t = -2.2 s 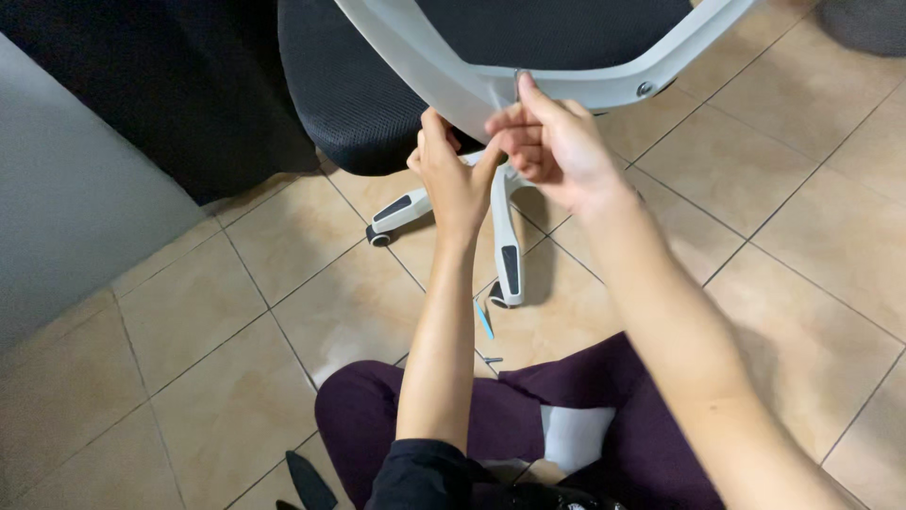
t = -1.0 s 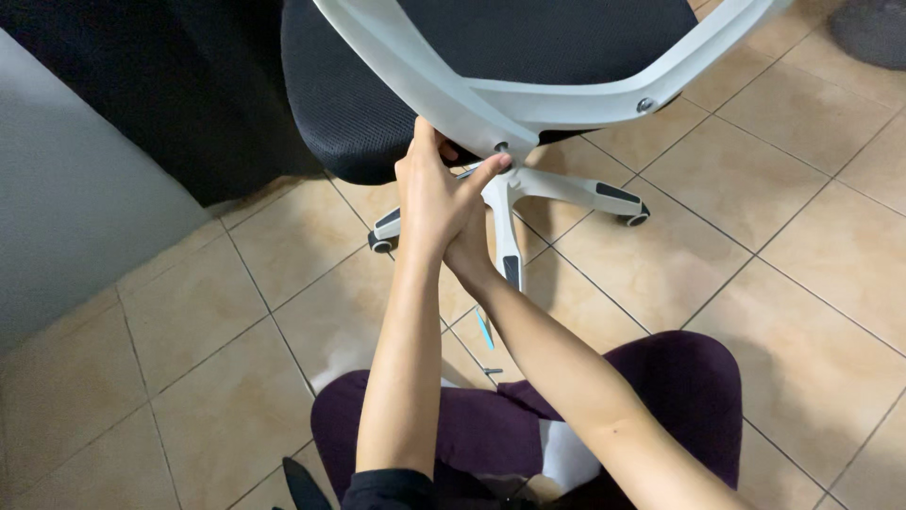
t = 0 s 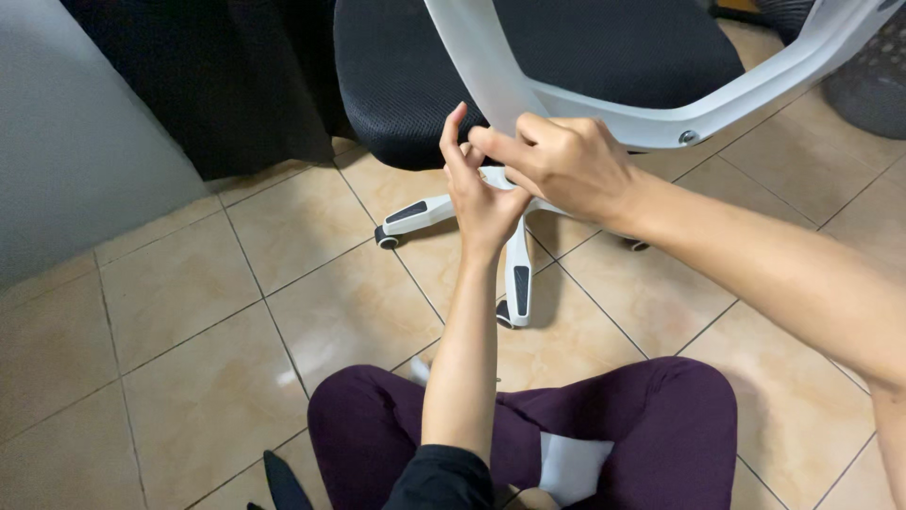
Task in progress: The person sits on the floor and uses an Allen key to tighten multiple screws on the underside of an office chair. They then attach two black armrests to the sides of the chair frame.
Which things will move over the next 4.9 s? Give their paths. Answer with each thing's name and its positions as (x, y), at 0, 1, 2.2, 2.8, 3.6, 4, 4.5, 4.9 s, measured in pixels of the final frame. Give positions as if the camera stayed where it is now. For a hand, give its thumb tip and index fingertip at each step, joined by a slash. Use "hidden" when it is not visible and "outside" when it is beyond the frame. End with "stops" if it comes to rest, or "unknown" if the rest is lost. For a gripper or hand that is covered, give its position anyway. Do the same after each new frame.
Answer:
silver Allen key: hidden hidden hidden hidden (828, 199) (882, 85) (834, 62) (881, 44)
metal screw: (509, 373) (509, 373) (509, 373) (619, 300) (878, 129) outside outside (878, 46)
left hand: (544, 164)/(461, 105) (585, 171)/(523, 119) unknown
right hand: (510, 159)/(484, 135) (606, 132)/(636, 124) (539, 321)/(537, 322) (494, 359)/(493, 361) (778, 164)/(776, 155) (827, 62)/(825, 66) (823, 48)/(836, 48) (789, 58)/(833, 31)

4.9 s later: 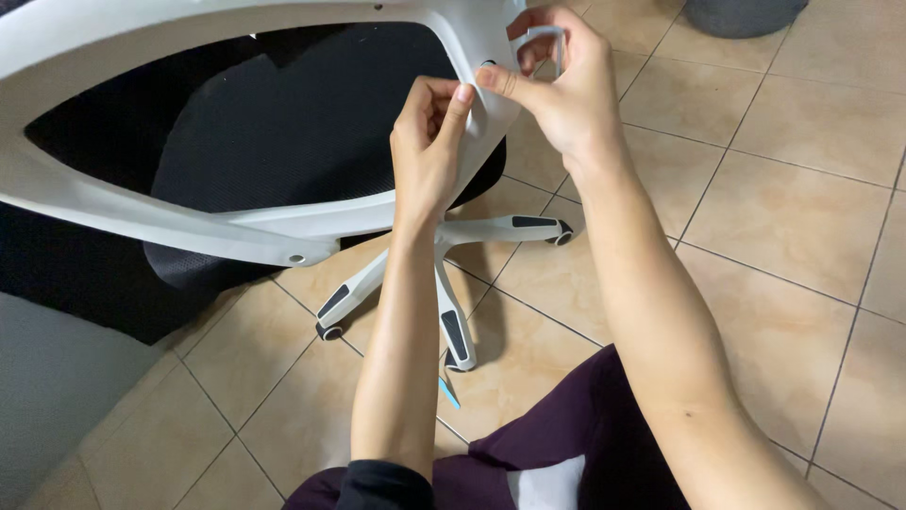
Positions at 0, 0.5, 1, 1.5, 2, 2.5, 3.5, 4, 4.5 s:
silver Allen key: (545, 35) (506, 230) (444, 214) (440, 208) (451, 216) (449, 213) (418, 233) (414, 151) (425, 196)
metal screw: (487, 67) (437, 91) stops
left hand: (466, 92)/(466, 99) (422, 166)/(406, 142) (430, 225)/(431, 157) (435, 225)/(427, 154) (451, 224)/(427, 161) (438, 220)/(424, 162) (413, 233)/(424, 220) (423, 176)/(414, 174) (416, 255)/(406, 222)
right hand: (477, 80)/(507, 39) (503, 235)/(492, 224) (461, 228)/(452, 224) (464, 224)/(449, 224) (470, 220)/(464, 219) (461, 216)/(455, 215) (442, 211)/(487, 189) (471, 144)/(517, 68) (450, 178)/(451, 174)

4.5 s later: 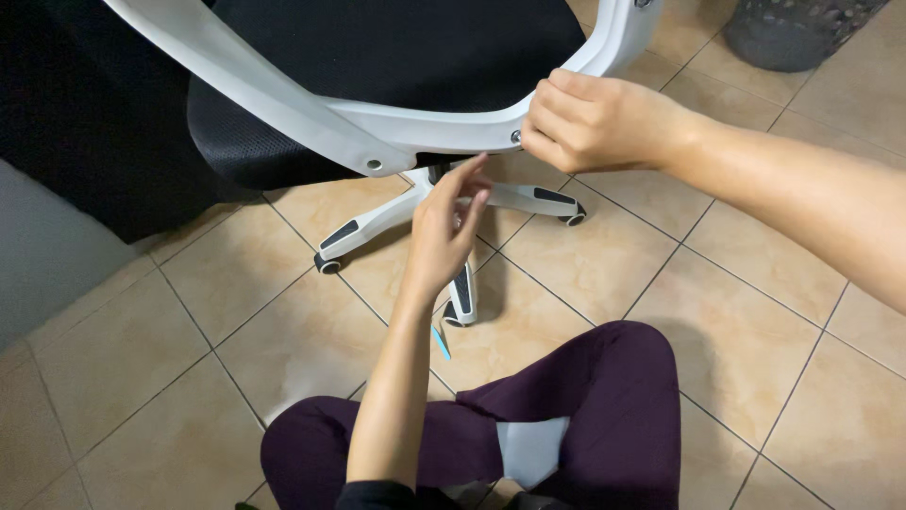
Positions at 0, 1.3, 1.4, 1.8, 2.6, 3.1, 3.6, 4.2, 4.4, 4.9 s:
silver Allen key: (520, 137) (503, 322) (550, 249) (583, 61) (591, 52) (615, 76) (601, 74) (617, 74) (621, 76) (595, 75)
metal screw: (614, 17) (614, 17) (614, 17) (592, 41) (587, 31) (575, 36) (564, 38) (561, 47) (560, 42) (532, 57)
left hand: (486, 198)/(482, 164) (466, 313)/(466, 304) (473, 271)/(473, 262) (556, 51)/(547, 8) (570, 52)/(546, 32) (581, 85)/(619, 54) (587, 65)/(615, 41) (600, 70)/(639, 46) (618, 71)/(648, 48) (612, 51)/(640, 46)
right hand: (549, 125)/(554, 120) (524, 302)/(524, 304) (554, 259)/(554, 256) (580, 67)/(595, 56) (601, 67)/(612, 66) (647, 92)/(624, 70) (625, 102)/(597, 72) (627, 81)/(636, 49) (626, 110)/(638, 100) (607, 137)/(576, 119)

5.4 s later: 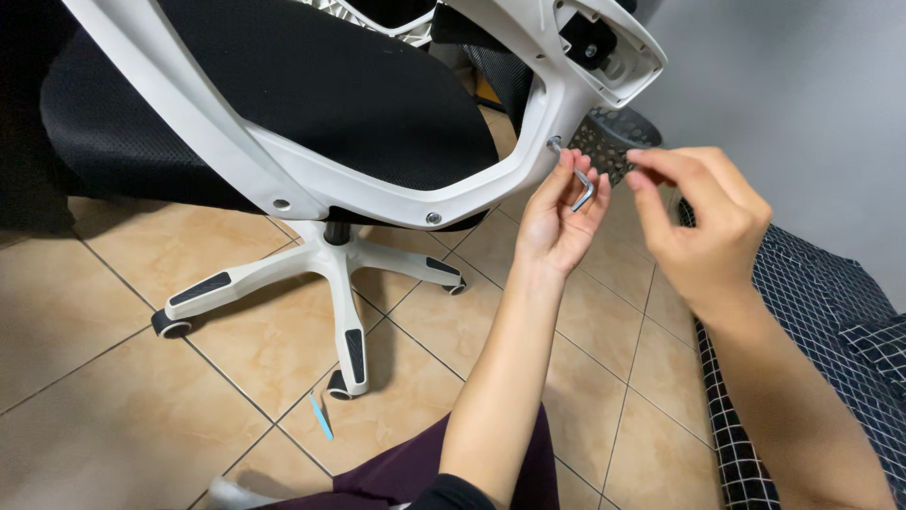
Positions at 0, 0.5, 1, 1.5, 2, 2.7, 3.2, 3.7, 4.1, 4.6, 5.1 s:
silver Allen key: (585, 187) (591, 202) (577, 173) (588, 166) (578, 169) (593, 171) (590, 166) (574, 233) (378, 388) (348, 424) (339, 425)
metal screw: (555, 143) (566, 146) (558, 142) (570, 139) (565, 144) (572, 137) (572, 135) (550, 156) stops
left hand: (560, 156)/(575, 154) (568, 162)/(586, 155) (558, 162)/(575, 150) (570, 152)/(588, 148) (566, 150)/(579, 151) (574, 150)/(589, 147) (573, 145)/(584, 147) (560, 233)/(575, 229) (346, 421)/(336, 414) (315, 415)/(302, 411) outside
right hand: (635, 170)/(638, 156) (598, 188)/(583, 171) (591, 185)/(588, 173) (592, 186)/(623, 209) (594, 169)/(626, 202) (602, 171)/(647, 179) (590, 169)/(640, 188) (568, 271)/(592, 270) (382, 408)/(394, 408) (363, 436)/(369, 428) (350, 424)/(354, 417)

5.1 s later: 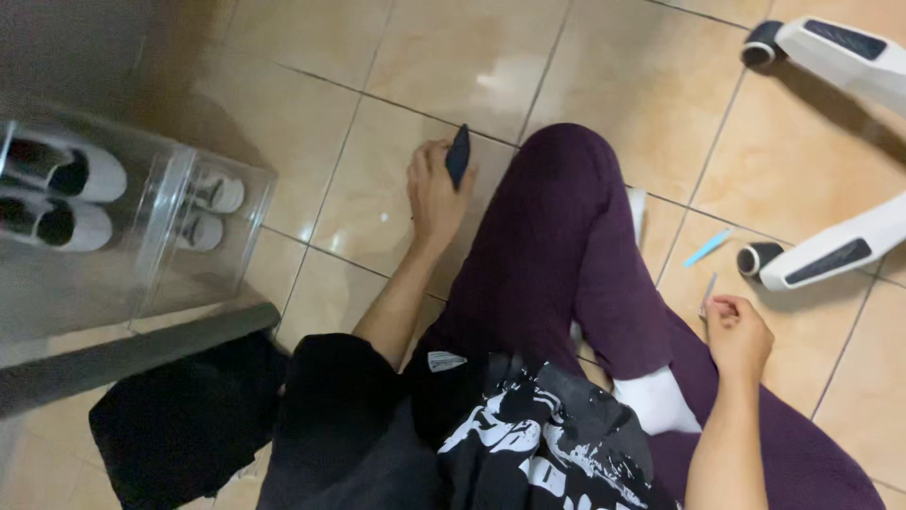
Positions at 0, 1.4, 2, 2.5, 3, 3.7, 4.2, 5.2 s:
silver Allen key: (708, 295) (745, 399) stops
black plastic armrest cover: (457, 156) outside outside hidden hidden outside (774, 468) outside
black plastic armrest cover: hidden (784, 383) outside outside outside outside (728, 392) hidden
left hand: (481, 169)/(455, 144) (760, 361)/(768, 341) outside unknown
right hand: (709, 304)/(718, 304) outside outside unknown

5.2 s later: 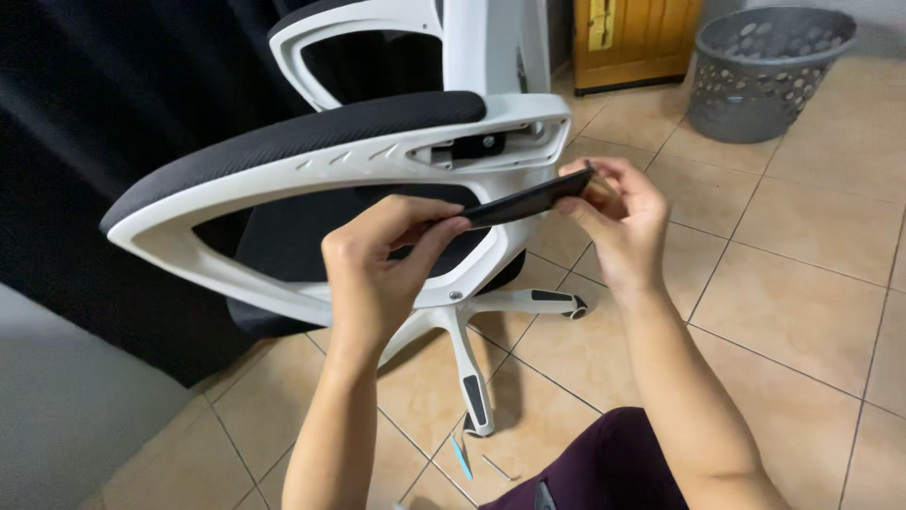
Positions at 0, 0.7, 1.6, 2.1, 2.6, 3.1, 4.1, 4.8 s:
black plastic armrest cover: (527, 201) (407, 217) (288, 265) (289, 271) (319, 262) (324, 263) (303, 257) (451, 139)
black and white office chair: (403, 198) (430, 242) (337, 275) (341, 281) (344, 283) (362, 274) (343, 260) (271, 245)
left hand: (462, 215)/(452, 195) (309, 218)/(297, 209) (268, 219)/(259, 212) (274, 216)/(266, 206) (280, 215)/(271, 208) (277, 213)/(264, 206) (362, 199)/(341, 189) (424, 151)/(370, 97)
right hand: (563, 199)/(580, 175) (484, 218)/(500, 161) (411, 253)/(435, 201) (414, 249)/(435, 201) (421, 265)/(441, 207) (403, 253)/(440, 194) (455, 202)/(477, 153) (514, 137)/(523, 117)

